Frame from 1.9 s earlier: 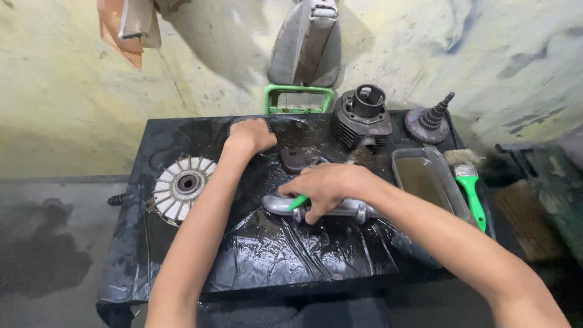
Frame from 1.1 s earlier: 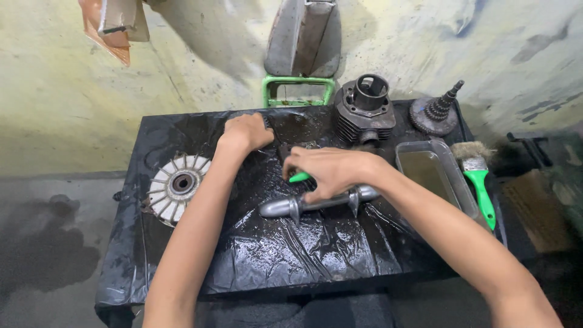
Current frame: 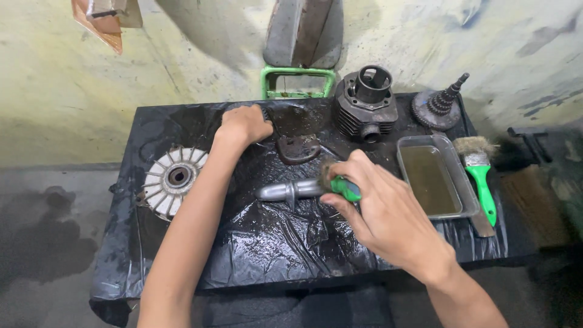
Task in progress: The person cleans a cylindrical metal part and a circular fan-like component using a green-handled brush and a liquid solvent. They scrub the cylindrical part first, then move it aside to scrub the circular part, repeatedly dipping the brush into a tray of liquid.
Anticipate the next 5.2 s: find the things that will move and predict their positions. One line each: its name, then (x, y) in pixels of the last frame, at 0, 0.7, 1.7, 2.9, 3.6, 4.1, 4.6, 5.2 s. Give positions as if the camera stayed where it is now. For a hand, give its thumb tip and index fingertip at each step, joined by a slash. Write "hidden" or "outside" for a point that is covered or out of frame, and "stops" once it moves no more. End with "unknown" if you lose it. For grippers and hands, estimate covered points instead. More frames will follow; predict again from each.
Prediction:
green-handled paintbrush: (339, 184) (372, 197) (414, 196) (382, 203) (378, 193) (344, 173) (306, 181) (289, 192)
right hand: (324, 198)/(334, 180) (392, 201)/(392, 197) (443, 195)/(441, 195) (401, 203)/(399, 199) (397, 185)/(394, 181) (357, 165)/(354, 162) (312, 190)/(314, 182) (304, 205)/(304, 202)

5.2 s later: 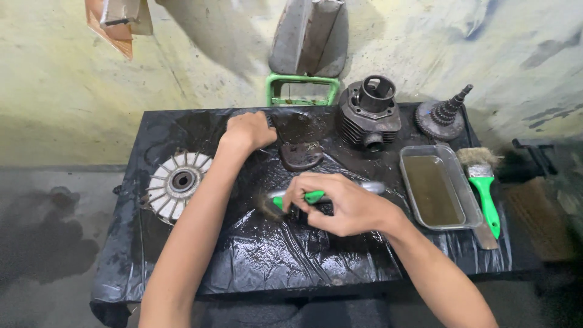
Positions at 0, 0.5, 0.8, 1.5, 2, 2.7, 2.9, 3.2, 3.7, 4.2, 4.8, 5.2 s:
green-handled paintbrush: (291, 200) (308, 175) (341, 159) (357, 159) (358, 167) (405, 154) (402, 155) (399, 152) (377, 150) (401, 153) stops
right hand: (305, 213)/(306, 210) (319, 180)/(327, 174) (353, 155)/(360, 149) (372, 149)/(374, 145) (369, 161)/(374, 156) (410, 130)/(413, 124) (407, 131)/(407, 123) (407, 125)/(403, 116) (393, 130)/(386, 123) (419, 120)/(404, 117) (407, 123)/(398, 120) (410, 119)/(397, 114)

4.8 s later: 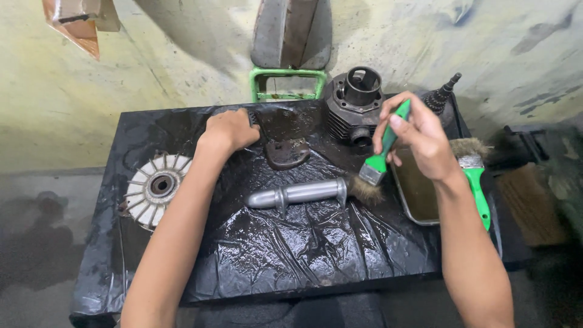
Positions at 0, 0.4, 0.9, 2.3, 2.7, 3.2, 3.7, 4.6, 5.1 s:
green-handled paintbrush: (383, 151) (384, 150) (377, 156) (384, 173) (395, 167) (396, 171) (395, 172) (399, 173) (400, 170)
right hand: (392, 118)/(383, 115) (395, 113)/(382, 108) (380, 125)/(367, 117) (396, 145)/(392, 131) (414, 151)/(412, 135) (420, 145)/(412, 135) (414, 145)/(407, 137) (423, 142)/(418, 136) (431, 145)/(426, 137)

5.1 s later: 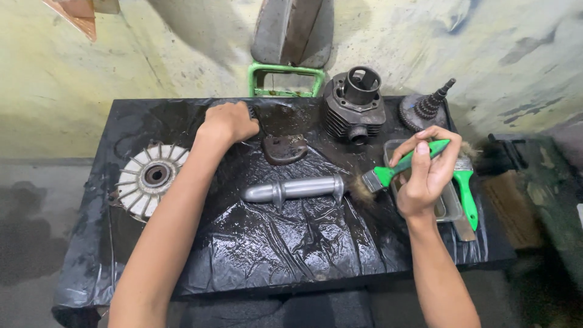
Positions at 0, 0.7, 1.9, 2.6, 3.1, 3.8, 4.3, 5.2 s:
green-handled paintbrush: (398, 167) (397, 164) (384, 176) (397, 163) (393, 156) (378, 153) (385, 157) (371, 158)
right hand: (429, 143)/(424, 136) (431, 145)/(428, 137) (397, 149)/(391, 140) (425, 142)/(421, 134) (425, 136)/(427, 129) (395, 137)/(400, 131) (405, 139)/(409, 132) (388, 141)/(388, 131)

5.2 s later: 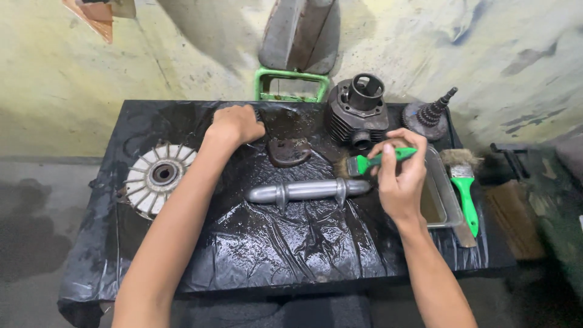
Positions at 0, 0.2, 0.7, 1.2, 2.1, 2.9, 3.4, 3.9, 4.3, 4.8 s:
green-handled paintbrush: (374, 161) (386, 163) (379, 162) (381, 162) (386, 166) (381, 165) (379, 163) (385, 167) (387, 167) (377, 165)
right hand: (391, 145)/(392, 135) (412, 148)/(410, 140) (398, 148)/(397, 139) (399, 146)/(397, 137) (412, 148)/(412, 140) (399, 150)/(397, 143) (397, 148)/(394, 139) (408, 154)/(406, 145) (412, 152)/(408, 142) (392, 151)/(390, 144)

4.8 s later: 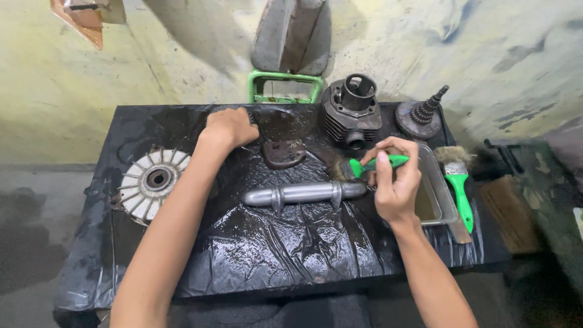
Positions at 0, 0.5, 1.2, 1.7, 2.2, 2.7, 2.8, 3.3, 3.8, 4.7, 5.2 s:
green-handled paintbrush: (370, 166) (369, 165) (379, 167) (377, 167) (370, 168) (373, 177) (366, 185) (359, 178) (357, 178) (336, 148) (318, 143)
curved silver metal pipe: (304, 192) (304, 192) (304, 192) (304, 192) (304, 192) (304, 192) (304, 192) (302, 199) (302, 196) (281, 169) (263, 163)
round white ribbed fan-like cover: (158, 183) (158, 183) (158, 183) (158, 183) (158, 183) (158, 183) (158, 183) (158, 183) (166, 193) (165, 177) (128, 176)
left hand: (254, 126)/(241, 120) (253, 127)/(239, 122) (254, 127)/(239, 121) (253, 127)/(239, 122) (253, 126)/(239, 120) (254, 126)/(240, 122) (255, 127)/(241, 123) (290, 153)/(273, 130) (202, 151)/(184, 143) (196, 209)/(156, 181) (166, 220)/(113, 190)
right hand: (383, 152)/(381, 145) (384, 151)/(380, 144) (405, 151)/(400, 145) (405, 150)/(398, 142) (393, 152)/(386, 146) (331, 180)/(315, 172) (310, 197)/(306, 186) (312, 214)/(313, 185) (310, 210)/(311, 187) (287, 183)/(292, 159) (266, 180)/(270, 155)

